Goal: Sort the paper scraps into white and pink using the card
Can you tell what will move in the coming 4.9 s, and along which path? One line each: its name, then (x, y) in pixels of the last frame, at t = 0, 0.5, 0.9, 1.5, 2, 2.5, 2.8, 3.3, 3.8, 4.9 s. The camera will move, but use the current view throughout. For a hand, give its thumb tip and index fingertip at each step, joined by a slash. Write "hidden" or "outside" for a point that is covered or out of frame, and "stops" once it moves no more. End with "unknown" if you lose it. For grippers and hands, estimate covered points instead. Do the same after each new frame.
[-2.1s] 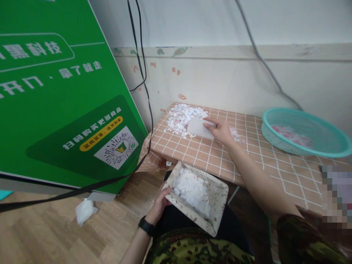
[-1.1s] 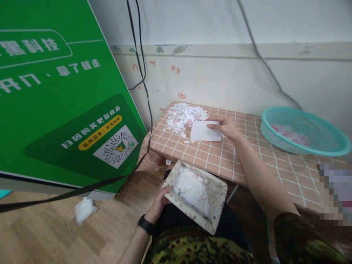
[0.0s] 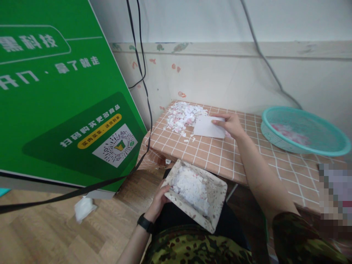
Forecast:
white card: (209, 127) (208, 126) (208, 127) (206, 132) (204, 132) (209, 145) (232, 139) (202, 135) (191, 144) (196, 130)
speckled rectangular tray: (195, 194) (195, 193) (195, 193) (195, 193) (195, 193) (195, 194) (195, 193) (189, 188) (181, 182) (190, 187)
left hand: (169, 185)/(173, 182) (169, 185)/(174, 184) (169, 185)/(174, 184) (169, 186)/(172, 181) (169, 185)/(172, 181) (170, 186)/(173, 180) (170, 185)/(173, 180) (165, 183)/(169, 184) (157, 177)/(160, 178) (166, 182)/(167, 179)
right hand: (212, 122)/(211, 117) (211, 121)/(210, 116) (211, 123)/(210, 118) (209, 128)/(205, 123) (208, 129)/(204, 122) (215, 144)/(213, 140) (238, 138)/(240, 133) (210, 138)/(207, 135) (199, 149)/(193, 145) (199, 125)/(198, 123)

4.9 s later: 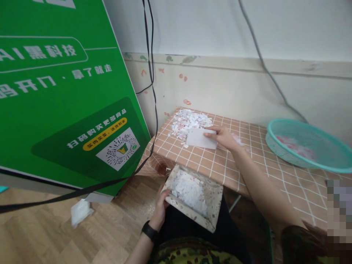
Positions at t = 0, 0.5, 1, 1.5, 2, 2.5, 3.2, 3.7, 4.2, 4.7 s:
white card: (201, 139) (201, 139) (200, 138) (200, 140) (197, 137) (191, 137) (198, 140) (201, 152) (197, 165) (194, 138)
speckled rectangular tray: (193, 197) (192, 195) (193, 196) (193, 196) (193, 196) (193, 196) (194, 196) (188, 192) (184, 188) (187, 193)
right hand: (205, 133)/(203, 132) (205, 134)/(204, 132) (203, 133)/(202, 129) (203, 135)/(200, 133) (199, 132)/(196, 130) (195, 132)/(192, 131) (202, 137)/(199, 135) (206, 154)/(202, 151) (205, 167)/(200, 164) (200, 142)/(196, 139)

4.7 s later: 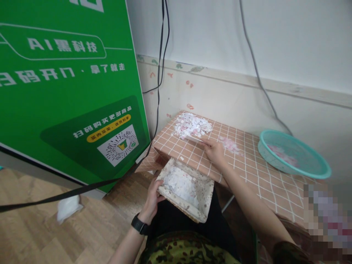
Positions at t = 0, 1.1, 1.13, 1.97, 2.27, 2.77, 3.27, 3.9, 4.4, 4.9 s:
white card: (196, 139) (195, 141) (195, 141) (194, 144) (173, 152) (206, 145) (242, 139) (234, 138) (247, 142) (244, 134)
speckled rectangular tray: (186, 189) (185, 188) (186, 189) (190, 197) (192, 199) (192, 196) stops
right hand: (201, 143)/(198, 140) (200, 143)/(197, 140) (200, 143)/(197, 140) (199, 147)/(196, 145) (182, 163)/(174, 157) (211, 156)/(206, 148) (247, 139)/(247, 136) (242, 141)/(240, 138) (248, 146)/(247, 148) (245, 136)/(243, 137)

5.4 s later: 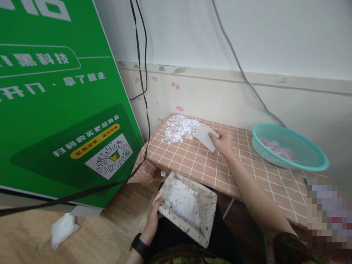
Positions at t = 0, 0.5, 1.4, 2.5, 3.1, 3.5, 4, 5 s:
white card: (206, 137) (203, 135) (184, 138) (185, 139) (186, 140) (191, 139) (192, 141) (192, 144)
right hand: (210, 133)/(209, 131) (208, 135)/(206, 132) (189, 136)/(187, 136) (190, 138)/(188, 138) (191, 138)/(191, 140) (194, 136)/(195, 138) stops

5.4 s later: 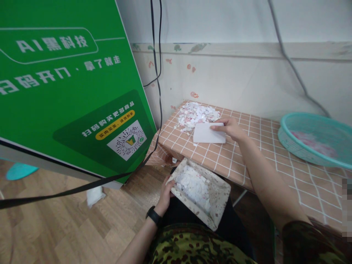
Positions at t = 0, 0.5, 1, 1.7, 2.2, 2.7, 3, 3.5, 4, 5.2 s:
white card: (209, 133) (210, 138) (209, 142) (211, 142) (211, 143) (210, 143) (210, 141) (207, 141) (212, 138) (207, 140)
speckled rectangular tray: (200, 191) (199, 190) (194, 183) (194, 183) (194, 184) (194, 184) (194, 183) (195, 185) (196, 185) (188, 180)
left hand: (174, 180)/(175, 178) (173, 180)/(175, 179) (169, 178)/(171, 175) (169, 177)/(171, 176) (169, 177)/(171, 175) (169, 177)/(171, 175) (169, 177)/(170, 177) (170, 178)/(172, 177) (171, 179)/(173, 177) (163, 172)/(166, 172)
right hand: (211, 128)/(211, 128) (214, 136)/(212, 134) (213, 141)/(212, 139) (216, 141)/(213, 138) (216, 141)/(214, 138) (215, 142)/(213, 139) (214, 140)/(212, 138) (213, 141)/(210, 138) (217, 138)/(212, 134) (210, 139)/(208, 135)

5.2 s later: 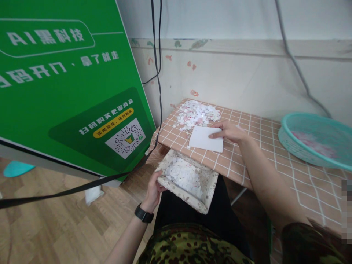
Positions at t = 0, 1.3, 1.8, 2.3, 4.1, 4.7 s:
white card: (206, 139) (209, 131) (203, 136) (201, 141) (211, 138) (199, 136)
speckled rectangular tray: (187, 180) hidden hidden (201, 193) hidden (199, 191)
right hand: (210, 138)/(207, 134) (213, 129)/(212, 126) (209, 135)/(205, 134) (209, 143)/(203, 141) (219, 149)/(214, 144) (205, 147)/(201, 143)

